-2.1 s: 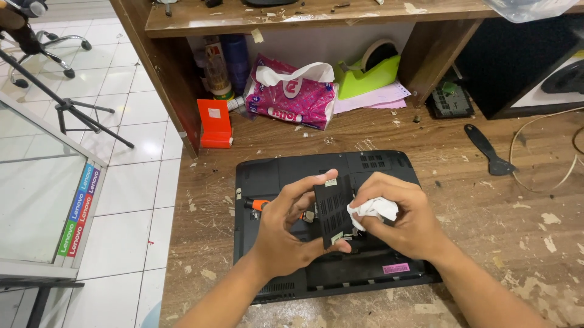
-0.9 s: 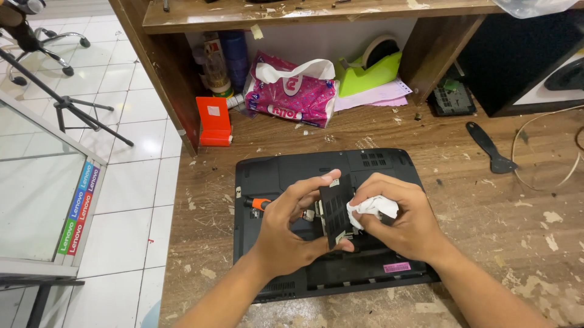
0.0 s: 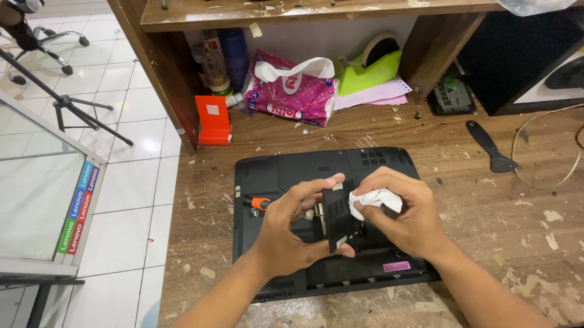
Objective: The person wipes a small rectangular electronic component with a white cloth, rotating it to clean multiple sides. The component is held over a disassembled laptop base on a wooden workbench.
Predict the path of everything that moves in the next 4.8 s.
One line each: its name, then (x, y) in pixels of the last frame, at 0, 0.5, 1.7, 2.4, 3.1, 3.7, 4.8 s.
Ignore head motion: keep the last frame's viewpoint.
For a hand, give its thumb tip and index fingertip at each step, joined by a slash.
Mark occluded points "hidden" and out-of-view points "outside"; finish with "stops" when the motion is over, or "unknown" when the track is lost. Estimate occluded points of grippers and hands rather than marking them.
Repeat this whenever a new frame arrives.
crumpled white cloth: (374, 200) (378, 194) (390, 182) (371, 214) (374, 207) (371, 207) (376, 202)
left hand: (352, 254)/(332, 184) (353, 261)/(338, 189) (356, 262)/(343, 192) (351, 247)/(324, 185) (350, 249)/(326, 185) (352, 251)/(331, 184) (353, 253)/(332, 186)
right hand: (357, 203)/(355, 197) (360, 195)/(361, 188) (372, 181)/(373, 177) (355, 216)/(356, 215) (355, 209)/(355, 206) (351, 210)/(352, 203) (358, 205)/(359, 199)

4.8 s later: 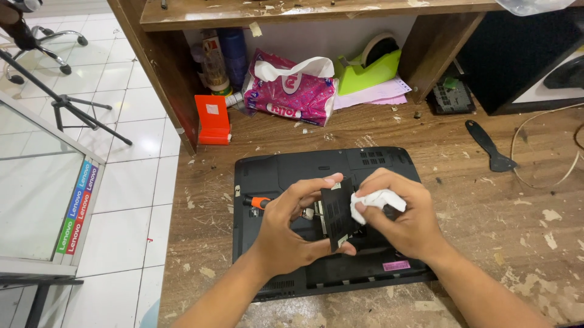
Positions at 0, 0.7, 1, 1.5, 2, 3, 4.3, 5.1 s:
small black vented cover panel: (338, 214) (341, 219) (342, 220) (341, 220) (342, 221) (344, 226) (344, 227) (340, 222)
left hand: (353, 252)/(332, 185) (354, 258)/(337, 188) (353, 259)/(338, 188) (352, 259)/(337, 188) (353, 258)/(338, 189) (354, 262)/(345, 192) (354, 264)/(345, 193) (353, 258)/(338, 188)
right hand: (358, 204)/(359, 198) (357, 201)/(358, 195) (357, 200)/(358, 193) (355, 205)/(358, 199) (356, 206)/(357, 200) (353, 210)/(355, 206) stops

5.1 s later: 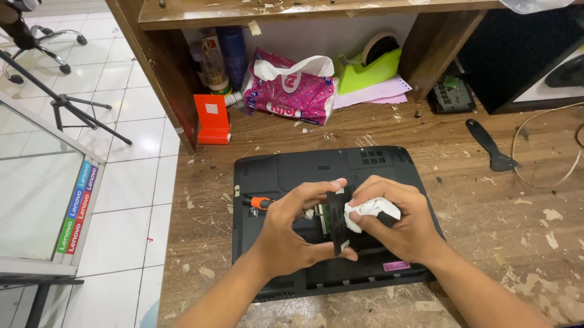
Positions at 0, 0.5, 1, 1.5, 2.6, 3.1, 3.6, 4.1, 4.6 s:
small black vented cover panel: (339, 221) (340, 221) (339, 219) (343, 223) (347, 227) (348, 228) (348, 229) (349, 229) (345, 224)
left hand: (353, 258)/(337, 188) (354, 257)/(337, 187) (354, 255)/(337, 187) (355, 260)/(344, 186) (356, 264)/(348, 193) (356, 265)/(350, 195) (356, 265)/(351, 195) (357, 265)/(351, 194) (357, 260)/(344, 189)
right hand: (351, 213)/(352, 208) (349, 216)/(352, 211) (348, 221)/(351, 216) (351, 218)/(356, 213) (364, 213)/(368, 203) (356, 219)/(360, 212) (358, 213)/(362, 205) (360, 213)/(362, 205) (352, 226)/(356, 220)

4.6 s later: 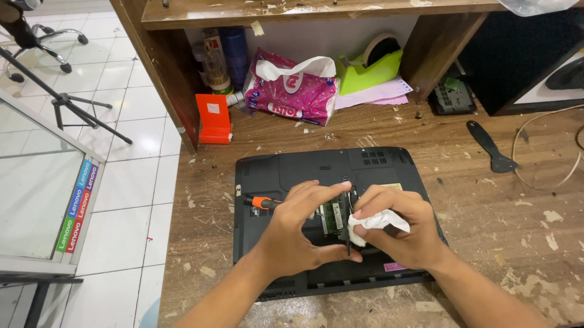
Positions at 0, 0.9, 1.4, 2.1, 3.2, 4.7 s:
crumpled white cloth: (376, 221) (377, 220) (380, 208) (373, 216) (385, 221) (377, 232)
left hand: (359, 260)/(347, 188) (359, 259)/(348, 189) (360, 258)/(348, 188) (358, 255)/(343, 188) (361, 272)/(356, 195) (359, 257)/(341, 188)
right hand: (354, 226)/(359, 220) (353, 225)/(358, 217) (360, 211)/(366, 204) (352, 219)/(357, 214) (363, 226)/(368, 217) (351, 241)/(359, 234)

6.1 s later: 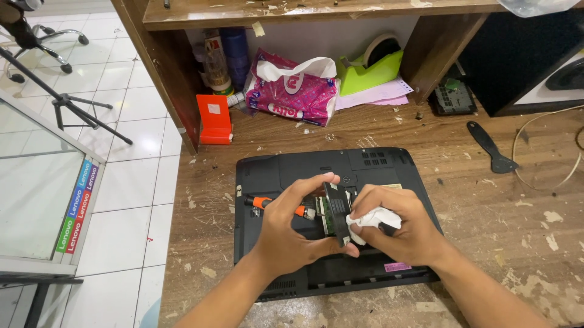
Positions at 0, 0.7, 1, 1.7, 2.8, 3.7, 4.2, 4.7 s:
small black vented cover panel: (338, 214) (336, 210) (338, 214) (339, 215) (336, 210) (339, 213) (346, 221) (347, 222)
crumpled white cloth: (372, 220) (376, 213) (377, 201) (381, 209) (378, 211) (378, 221) (384, 227) (389, 229)
left hand: (356, 251)/(331, 180) (353, 245)/(321, 176) (356, 251)/(330, 179) (355, 254)/(326, 180) (354, 247)/(323, 178) (353, 252)/(330, 172) (354, 264)/(346, 185) (355, 266)/(348, 188)
right hand: (350, 224)/(355, 221) (356, 215)/(360, 213) (359, 203)/(363, 200) (362, 210)/(369, 212) (358, 213)/(360, 210) (353, 228)/(358, 220) (356, 235)/(363, 223) (363, 237)/(370, 226)

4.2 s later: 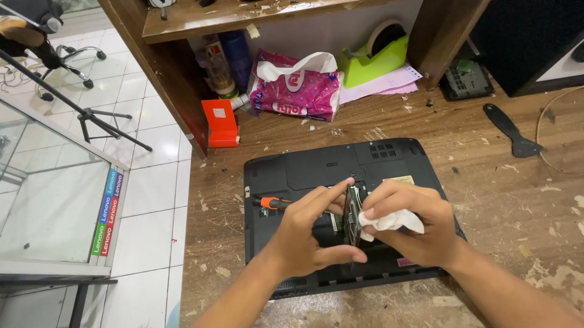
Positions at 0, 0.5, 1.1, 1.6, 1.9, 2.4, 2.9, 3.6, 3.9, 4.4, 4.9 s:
small black vented cover panel: (352, 217) (353, 218) (357, 222) (358, 228) (359, 230) (358, 228) (348, 212) (346, 214) (347, 215) (350, 215) (353, 205)
crumpled white cloth: (391, 221) (396, 224) (392, 219) (390, 207) (387, 200) (387, 197) (400, 171) (388, 177) (382, 187) (390, 179) (397, 175)
left hand: (362, 260)/(350, 180) (364, 262)/(353, 183) (366, 267)/(357, 186) (367, 272)/(358, 189) (368, 275)/(360, 190) (364, 274)/(360, 189) (361, 247)/(343, 174) (362, 237)/(340, 171) (361, 235)/(344, 172) stops
right hand: (363, 231)/(369, 218) (370, 233)/(377, 221) (367, 225)/(374, 215) (366, 211)/(372, 200) (365, 202)/(370, 196) (366, 200)/(370, 192) (383, 174)/(385, 166) (374, 187)/(372, 179) (368, 193)/(365, 187) (372, 182)/(367, 168) (374, 178)/(368, 174)

